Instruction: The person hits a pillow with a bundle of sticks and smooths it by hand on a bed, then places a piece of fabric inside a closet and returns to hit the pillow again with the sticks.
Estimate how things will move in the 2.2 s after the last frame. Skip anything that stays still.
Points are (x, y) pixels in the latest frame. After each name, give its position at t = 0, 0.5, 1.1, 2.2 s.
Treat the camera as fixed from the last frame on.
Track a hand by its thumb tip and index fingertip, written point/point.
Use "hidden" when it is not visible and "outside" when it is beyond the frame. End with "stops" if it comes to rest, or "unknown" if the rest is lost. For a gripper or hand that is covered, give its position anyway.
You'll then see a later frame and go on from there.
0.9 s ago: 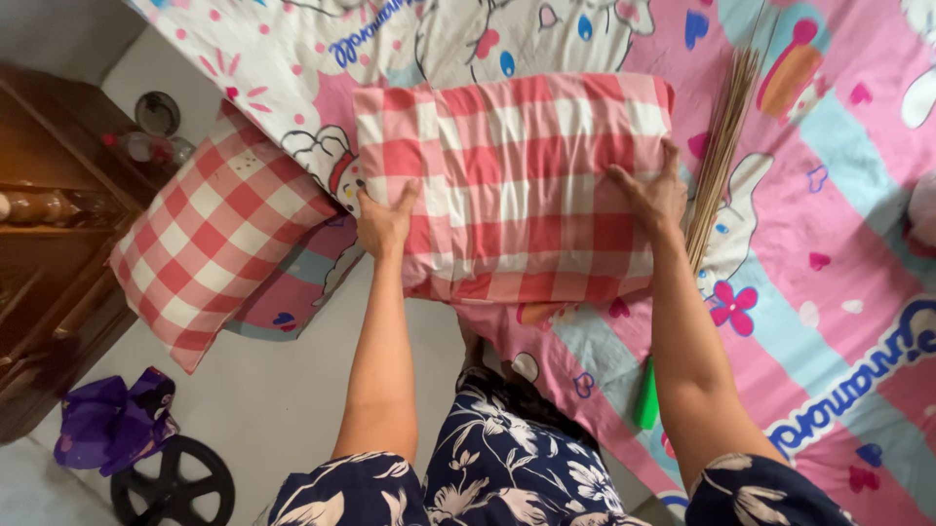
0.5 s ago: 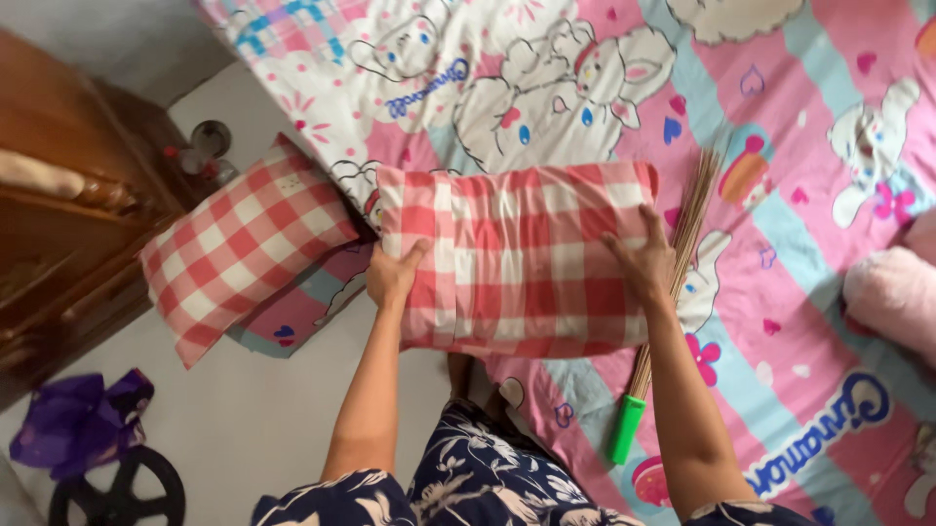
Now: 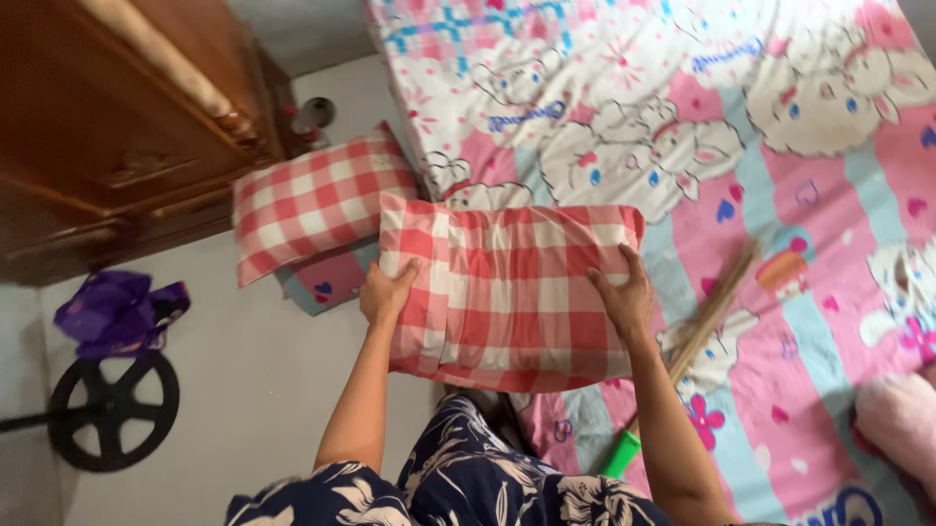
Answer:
red and white checkered pillow: (509, 295) (387, 273) (250, 194) (256, 160)
left hand: (420, 263)/(385, 264) (284, 263)/(254, 269) (145, 193)/(117, 200) (267, 222)/(247, 205)
right hand: (587, 272)/(623, 244) (450, 227)/(478, 191) (295, 139)/(325, 107) (316, 191)/(319, 167)

